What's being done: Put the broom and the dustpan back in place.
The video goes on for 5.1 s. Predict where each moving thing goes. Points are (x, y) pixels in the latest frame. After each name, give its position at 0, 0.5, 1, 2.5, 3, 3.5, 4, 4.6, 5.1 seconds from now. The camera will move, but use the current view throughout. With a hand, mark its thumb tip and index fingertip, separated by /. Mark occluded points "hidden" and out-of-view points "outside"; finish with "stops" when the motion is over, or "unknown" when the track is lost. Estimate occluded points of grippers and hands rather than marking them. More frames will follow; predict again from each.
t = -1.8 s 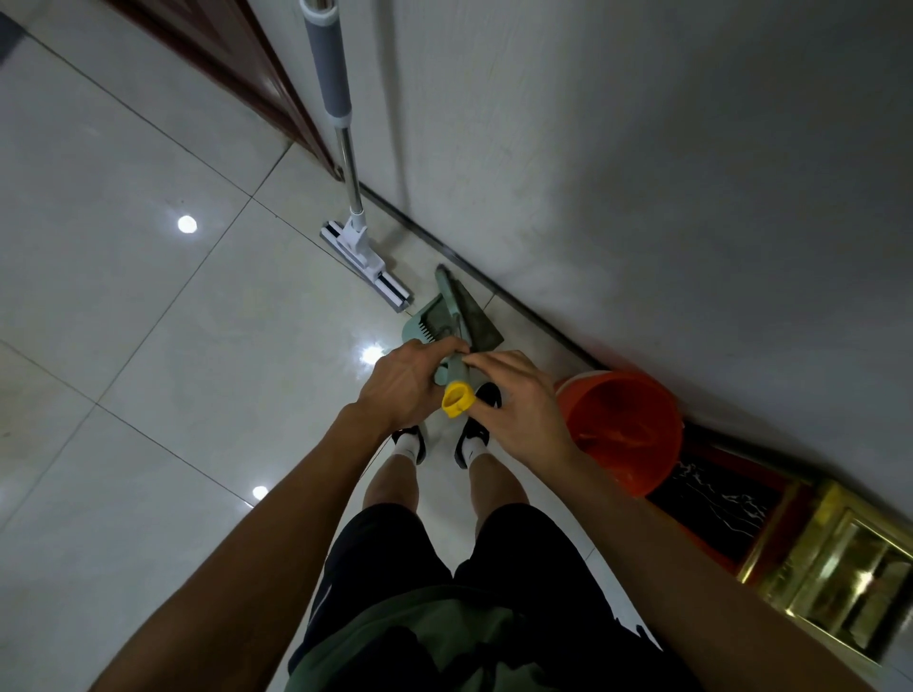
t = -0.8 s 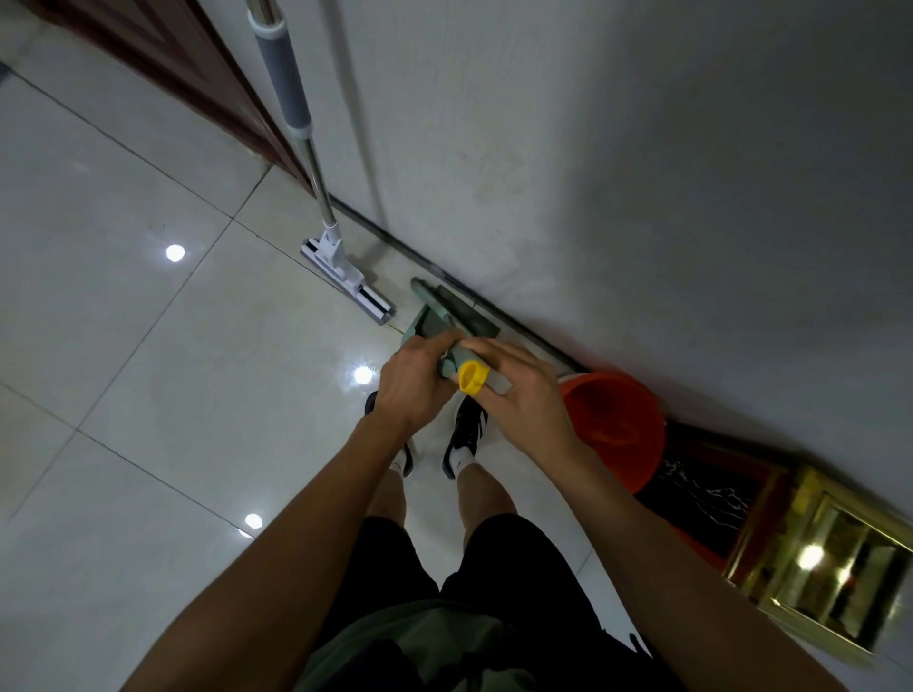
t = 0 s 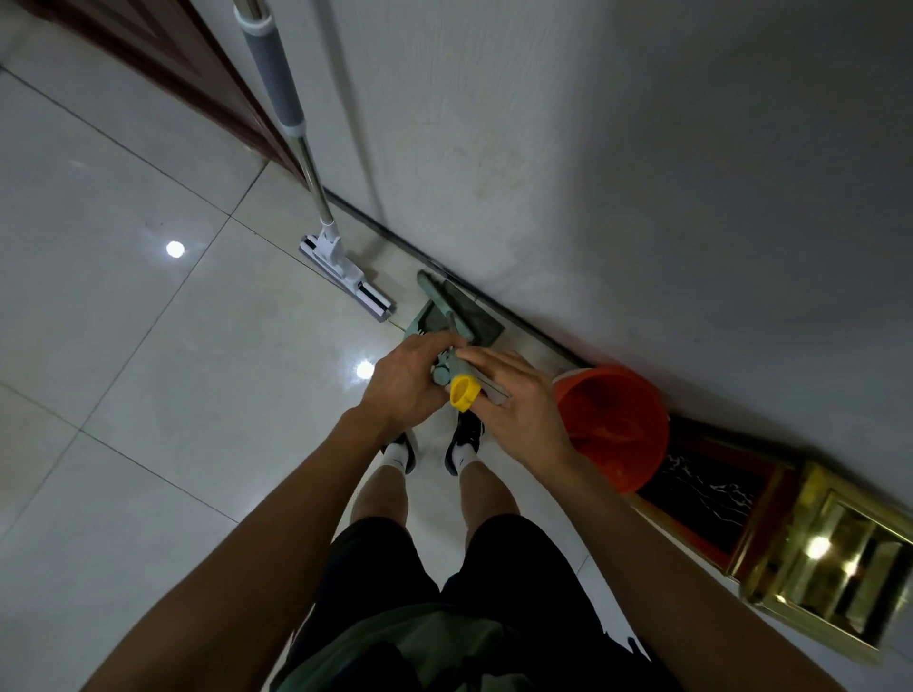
green broom with yellow tip: (454, 328) (453, 324) (456, 324) (449, 323) (449, 326) (449, 325) (460, 349) (452, 344) (452, 344)
green long-handled dustpan: (439, 320) (437, 308) (438, 302) (444, 306) (443, 311) (449, 314) (441, 327) (450, 339) (450, 339)
left hand: (462, 375)/(464, 341) (469, 373)/(470, 340) (472, 373)/(469, 343) (470, 367)/(468, 346) (474, 370)/(469, 353) (481, 373)/(475, 347) (464, 378)/(474, 341) (436, 419)/(438, 373) (307, 426)/(298, 369)
right hand: (459, 386)/(464, 349) (462, 381)/(472, 342) (462, 377)/(472, 346) (470, 370)/(478, 345) (464, 379)/(472, 355) (476, 379)/(487, 351) (465, 386)/(476, 362) (483, 439)/(486, 408) (387, 459)/(380, 431)

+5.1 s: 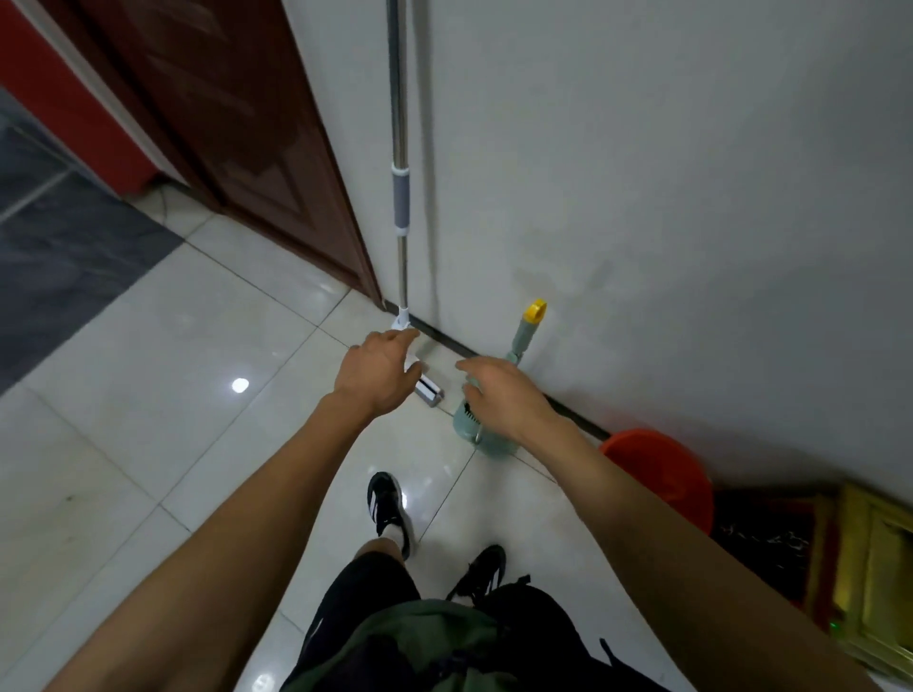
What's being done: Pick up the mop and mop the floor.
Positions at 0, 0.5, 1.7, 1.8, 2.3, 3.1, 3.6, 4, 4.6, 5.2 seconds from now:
white and gray sponge mop: (401, 200) (401, 200) (402, 198) (410, 206) (407, 217) (312, 223) (248, 265) (258, 258) (347, 278) (405, 317)
left hand: (419, 362)/(413, 332) (342, 278)/(337, 256) (360, 212)/(360, 195) (360, 215)/(360, 199) (356, 246)/(357, 230) (272, 289)/(265, 278) (201, 334)/(192, 325) (233, 323)/(227, 317) (319, 324)/(313, 320) (379, 318)/(372, 327)
right hand: (471, 383)/(464, 373) (382, 276)/(379, 262) (409, 164)/(406, 154) (418, 171)/(417, 165) (424, 185)/(421, 184) (313, 189)/(316, 186) (260, 236)/(248, 226) (280, 239)/(266, 229) (367, 247)/(365, 249) (432, 288)/(429, 287)

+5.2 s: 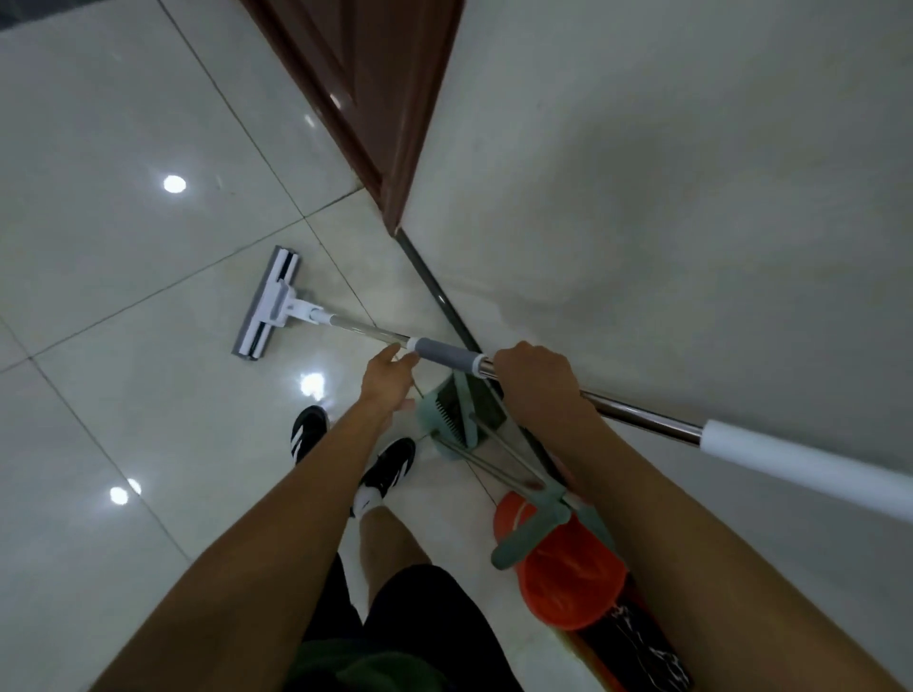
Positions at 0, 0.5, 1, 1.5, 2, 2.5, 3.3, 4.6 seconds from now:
white and gray sponge mop: (445, 355) (459, 363) (448, 354) (340, 353) (129, 332) outside outside (21, 299)
left hand: (416, 352)/(398, 345) (442, 348)/(437, 350) (425, 337)/(420, 339) (316, 334)/(309, 338) (114, 317)/(107, 324) outside outside (45, 303)/(39, 327)
right hand: (510, 373)/(504, 360) (524, 386)/(516, 376) (513, 367)/(505, 364) (403, 370)/(399, 361) (180, 342)/(180, 322) (42, 282)/(41, 278) outside (45, 238)/(39, 256)

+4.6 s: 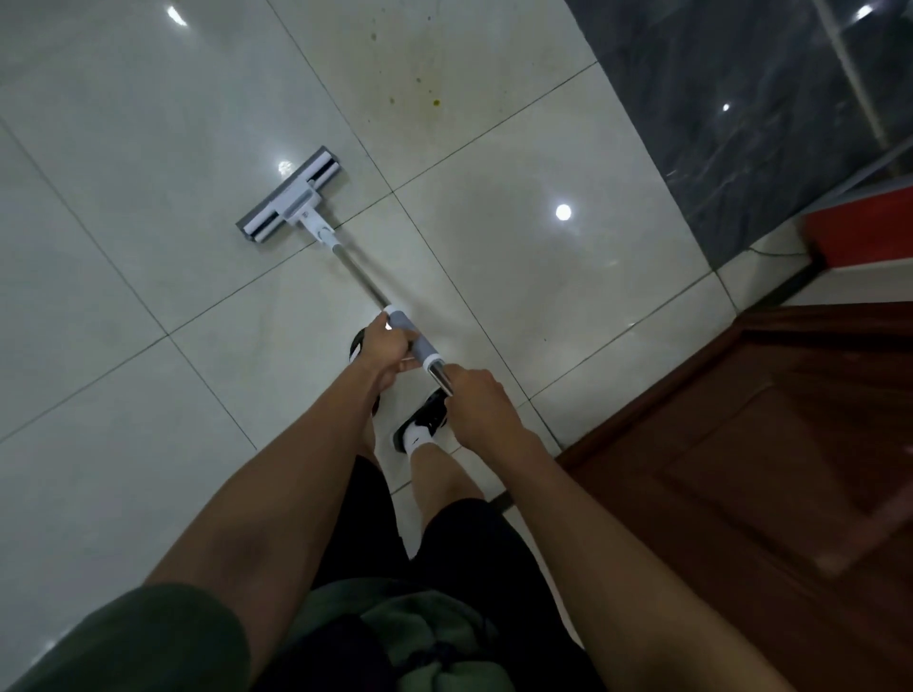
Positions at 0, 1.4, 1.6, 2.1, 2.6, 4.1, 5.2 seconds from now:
white and gray sponge mop: (414, 340) (418, 301) (409, 262) (409, 214) (418, 223) (388, 132) (468, 258)
left hand: (414, 339)/(397, 316) (428, 298)/(410, 280) (419, 265)/(398, 242) (422, 218)/(401, 201) (434, 236)/(402, 216) (399, 160)/(394, 136) (479, 280)/(468, 267)
right hand: (459, 394)/(446, 378) (472, 389)/(463, 338) (458, 349)/(452, 299) (444, 290)/(444, 245) (451, 299)/(448, 269) (424, 226)/(432, 202) (515, 361)/(512, 331)

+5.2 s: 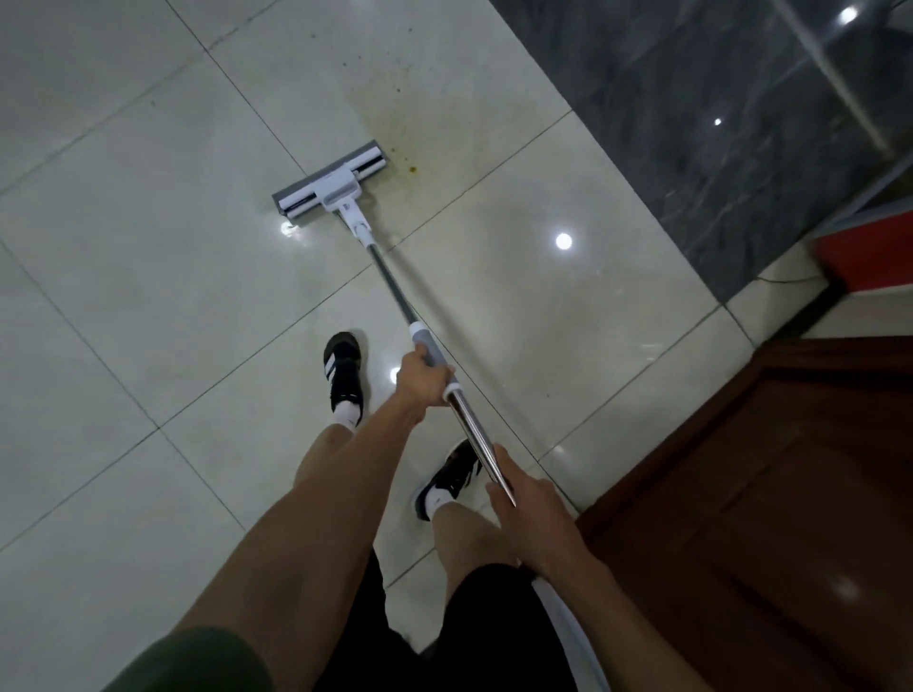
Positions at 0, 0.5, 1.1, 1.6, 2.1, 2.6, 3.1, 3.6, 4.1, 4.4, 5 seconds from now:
white and gray sponge mop: (434, 358) (430, 352) (282, 217) (129, 92) (17, 19) outside outside outside (144, 115) (135, 101) outside
left hand: (452, 375)/(440, 360) (446, 370)/(429, 349) (320, 245)/(301, 227) (185, 133)/(170, 121) (92, 66)/(63, 54) outside outside (39, 83)/(22, 78) (201, 147)/(188, 148) (188, 135)/(161, 128) (42, 68)/(26, 82)
right hand: (490, 481)/(487, 442) (490, 482)/(493, 436) (335, 338)/(343, 295) (184, 196)/(189, 164) (92, 94)/(100, 81) outside outside (4, 80)/(21, 68) (201, 147)/(206, 138) (198, 143)/(203, 127) (31, 76)/(35, 53)

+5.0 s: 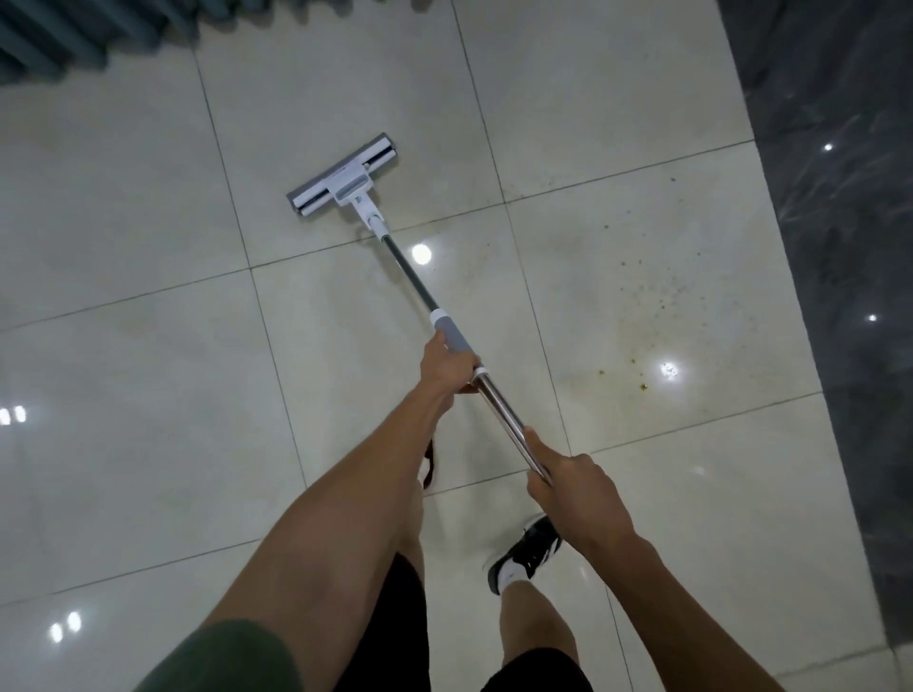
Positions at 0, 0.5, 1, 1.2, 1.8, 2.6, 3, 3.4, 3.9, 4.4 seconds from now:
white and gray sponge mop: (456, 342) (404, 294) (512, 406) (574, 457) (676, 531) (498, 254) (516, 321) (588, 468) (621, 534) (573, 333)
left hand: (480, 363)/(440, 336) (427, 315)/(409, 303) (528, 416)/(519, 412) (586, 459)/(571, 453) (672, 531)/(658, 521) (501, 281)/(497, 275) (526, 344)/(520, 337) (590, 479)/(587, 477) (623, 552)/(598, 513) (570, 357)/(562, 341)
right hand: (529, 468)/(526, 423) (466, 406)/(459, 366) (599, 526)/(586, 482) (673, 585)/(655, 539) outside/(767, 657) (539, 367)/(542, 340) (559, 443)/(566, 410) (642, 622)/(643, 580) outside/(689, 667) (612, 485)/(618, 441)

